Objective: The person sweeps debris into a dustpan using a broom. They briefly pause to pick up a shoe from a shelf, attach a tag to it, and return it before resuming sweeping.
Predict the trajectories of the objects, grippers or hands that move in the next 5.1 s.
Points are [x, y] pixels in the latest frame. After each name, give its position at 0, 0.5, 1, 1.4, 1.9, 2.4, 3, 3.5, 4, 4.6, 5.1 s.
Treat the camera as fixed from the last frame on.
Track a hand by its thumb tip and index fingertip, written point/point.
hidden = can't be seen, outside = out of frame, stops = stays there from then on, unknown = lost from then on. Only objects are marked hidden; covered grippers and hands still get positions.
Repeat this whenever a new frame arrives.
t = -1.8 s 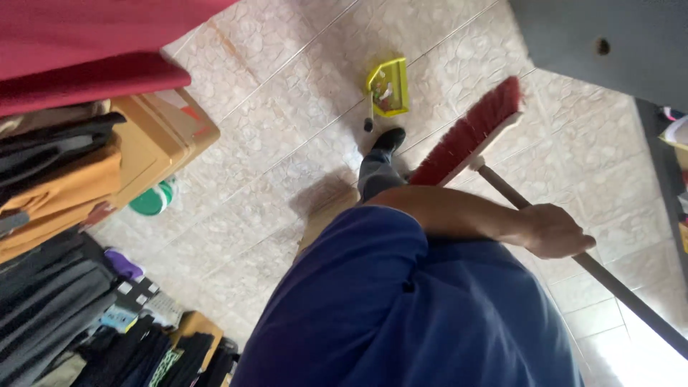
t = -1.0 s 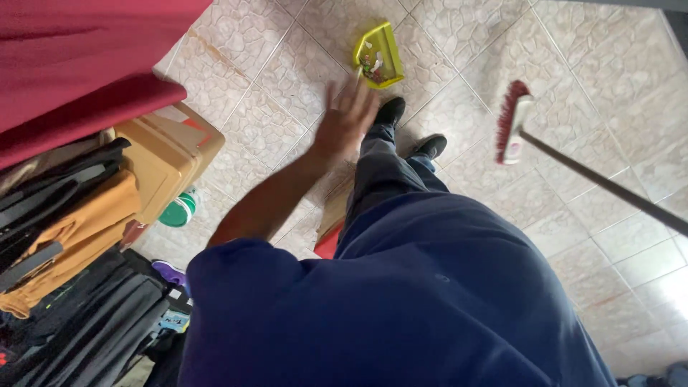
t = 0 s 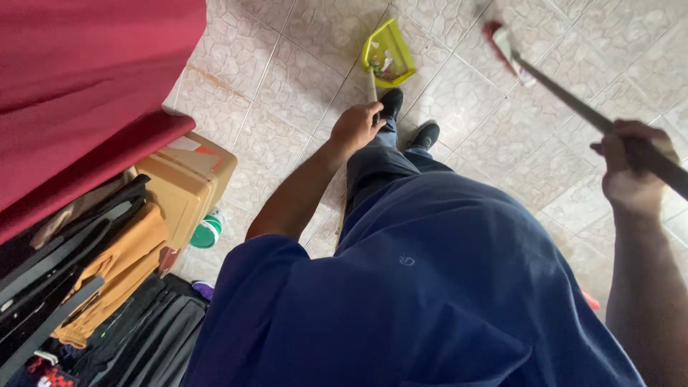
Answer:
red-bristled broom: [564, 97] [581, 100] [504, 133] [523, 146] [521, 130] [480, 71] outside outside outside outside outside
yellow long-handled dustpan: [386, 57] [418, 80] [414, 90] [412, 91] [404, 82] [367, 55] [318, 0] outside outside outside outside
left hand: [387, 122]/[382, 107] [430, 138]/[422, 123] [442, 136]/[431, 123] [433, 144]/[424, 130] [417, 147]/[409, 130] [372, 130]/[362, 116] [328, 89]/[315, 75] [331, 52]/[315, 49] [331, 68]/[315, 63] [281, 95]/[264, 87] [267, 92]/[254, 88]
right hand: [609, 134]/[618, 130] [584, 123]/[584, 112] [504, 152]/[502, 140] [539, 165]/[546, 165] [530, 158]/[542, 152] [519, 93]/[521, 94] outside unknown

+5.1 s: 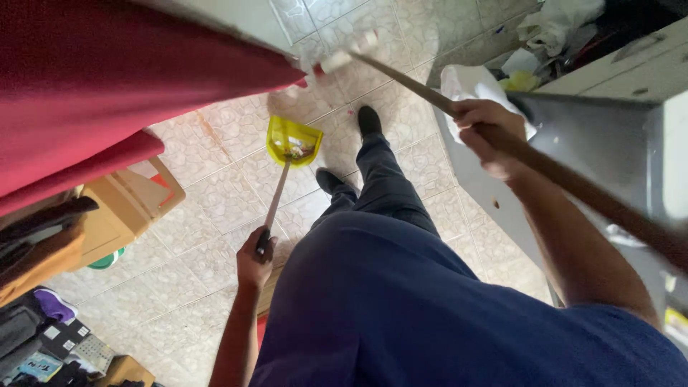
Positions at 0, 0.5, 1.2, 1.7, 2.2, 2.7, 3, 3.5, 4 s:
red-bristled broom: [446, 105] [409, 25] [438, 111] [569, 45] hidden hidden hidden hidden hidden
yellow long-handled dustpan: [292, 145] [313, 116] [312, 119] [299, 126] [318, 102] [322, 90] [325, 95] [328, 81] [331, 81]
left hand: [275, 238]/[266, 227] [289, 225]/[280, 214] [268, 219]/[261, 208] [263, 221]/[255, 209] [280, 202]/[272, 191] [288, 205]/[279, 194] [289, 200]/[281, 188] [288, 192]/[283, 179] [292, 193]/[288, 179]
right hand: [454, 131]/[457, 125] outside [437, 133]/[440, 133] [628, 50]/[628, 56] outside outside outside outside unknown

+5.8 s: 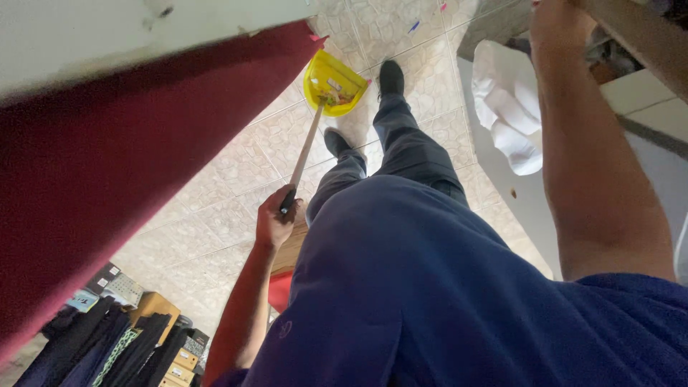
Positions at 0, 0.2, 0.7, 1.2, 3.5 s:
red-bristled broom: [629, 27] [564, 85] [432, 166] [464, 167] [477, 235]
yellow long-handled dustpan: [332, 87] [327, 99] [311, 131] [315, 149] [300, 149]
small black plastic tag: hidden hidden [338, 113] [333, 140] [333, 140]
left hand: [301, 201]/[294, 187] [292, 206]/[287, 192] [283, 221]/[277, 207] [289, 236]/[284, 224] [258, 191]/[256, 180]
right hand: outside [512, 24]/[497, 43] [430, 163]/[429, 167] [495, 179]/[494, 184] [539, 329]/[552, 277]

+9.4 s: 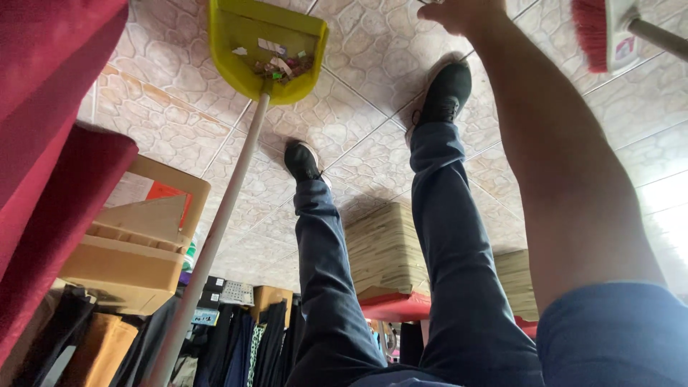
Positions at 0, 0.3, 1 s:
yellow long-handled dustpan: hidden [273, 63] [246, 140]

